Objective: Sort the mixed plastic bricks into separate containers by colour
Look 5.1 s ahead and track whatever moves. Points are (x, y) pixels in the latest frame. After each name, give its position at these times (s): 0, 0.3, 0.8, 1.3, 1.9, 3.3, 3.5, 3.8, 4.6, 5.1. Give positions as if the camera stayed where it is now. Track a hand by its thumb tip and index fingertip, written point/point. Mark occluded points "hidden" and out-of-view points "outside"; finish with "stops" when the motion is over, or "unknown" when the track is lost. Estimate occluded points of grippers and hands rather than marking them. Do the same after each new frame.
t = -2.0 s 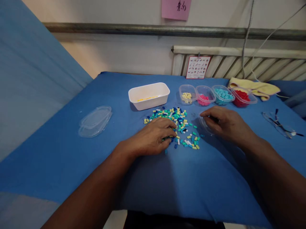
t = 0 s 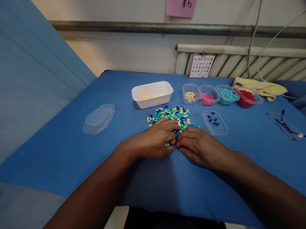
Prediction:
dark blue brick: (176, 147) (178, 141) (181, 130) (181, 125) (182, 128) (184, 130) (185, 128) (212, 111) (212, 114) hidden
left hand: (173, 148)/(175, 149) (176, 143)/(177, 144) (179, 132)/(179, 132) (182, 128)/(185, 129) (183, 131)/(182, 130) (185, 130)/(184, 133) (184, 129)/(184, 130) (181, 122)/(181, 124) (171, 113)/(171, 114) (172, 121)/(173, 121)
right hand: (179, 149)/(176, 149) (182, 142)/(180, 144) (183, 134)/(180, 130) (187, 130)/(181, 127) (186, 131)/(181, 129) (185, 132)/(182, 130) (190, 128)/(186, 125) (215, 112)/(210, 110) (217, 114)/(210, 111) (213, 116)/(207, 114)

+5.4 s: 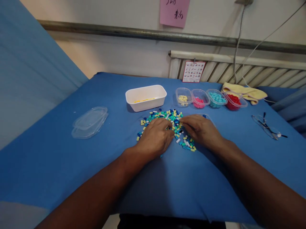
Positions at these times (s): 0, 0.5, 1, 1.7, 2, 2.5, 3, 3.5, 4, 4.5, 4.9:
dark blue brick: hidden (176, 124) (176, 125) hidden hidden hidden hidden hidden (176, 129) (198, 116) (207, 119)
right hand: (184, 125)/(177, 124) (184, 127)/(178, 125) (180, 126)/(173, 124) (179, 130)/(175, 133) (179, 131)/(176, 133) (176, 129)/(172, 130) (180, 132)/(176, 136) (179, 130)/(178, 134) (181, 130)/(177, 130) (197, 118)/(198, 117) (210, 120)/(207, 120)

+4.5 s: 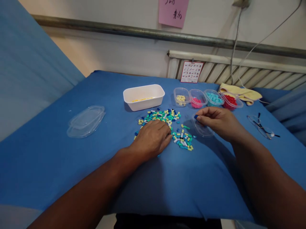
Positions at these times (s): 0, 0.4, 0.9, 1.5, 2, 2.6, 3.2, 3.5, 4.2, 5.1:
dark blue brick: (196, 116) (204, 119) hidden hidden hidden hidden hidden hidden hidden hidden
left hand: (172, 136)/(168, 137) (172, 136)/(169, 137) (173, 138)/(175, 139) (171, 127)/(169, 127) (167, 128)/(167, 129) (167, 128)/(167, 130) (165, 126)/(165, 127) (166, 127)/(166, 129) (167, 129)/(167, 131) (158, 120)/(159, 121)
right hand: (195, 118)/(195, 118) (208, 120)/(204, 120) (191, 128)/(187, 127) (196, 125)/(196, 127) (192, 126)/(189, 126) (178, 131)/(179, 133) (175, 122)/(176, 123) (182, 121)/(183, 122) (182, 113)/(181, 112) (180, 115)/(178, 116)

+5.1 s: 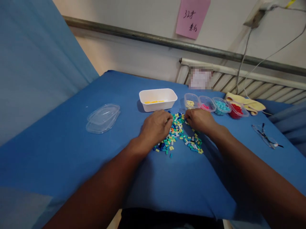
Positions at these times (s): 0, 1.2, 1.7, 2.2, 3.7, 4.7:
left hand: (171, 121)/(171, 122) (166, 117)/(167, 118) (166, 118)/(167, 119) (166, 119)/(167, 120) stops
right hand: (190, 118)/(187, 119) (215, 124)/(215, 123) (214, 124)/(212, 123) (178, 126)/(175, 116) (190, 125)/(186, 124) (216, 124)/(214, 123)

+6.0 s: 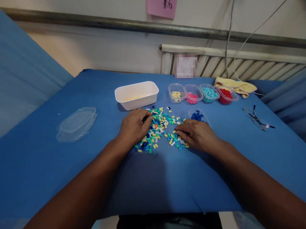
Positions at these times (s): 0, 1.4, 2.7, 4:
pile of mixed plastic bricks: (160, 130) (160, 130) (156, 126) (167, 131)
left hand: (151, 118)/(152, 118) (148, 115)/(149, 115) (178, 161)/(176, 134) (168, 133)/(167, 118)
right hand: (178, 132)/(176, 132) (201, 115)/(198, 112) (175, 136)/(167, 124) (183, 130)/(177, 130)

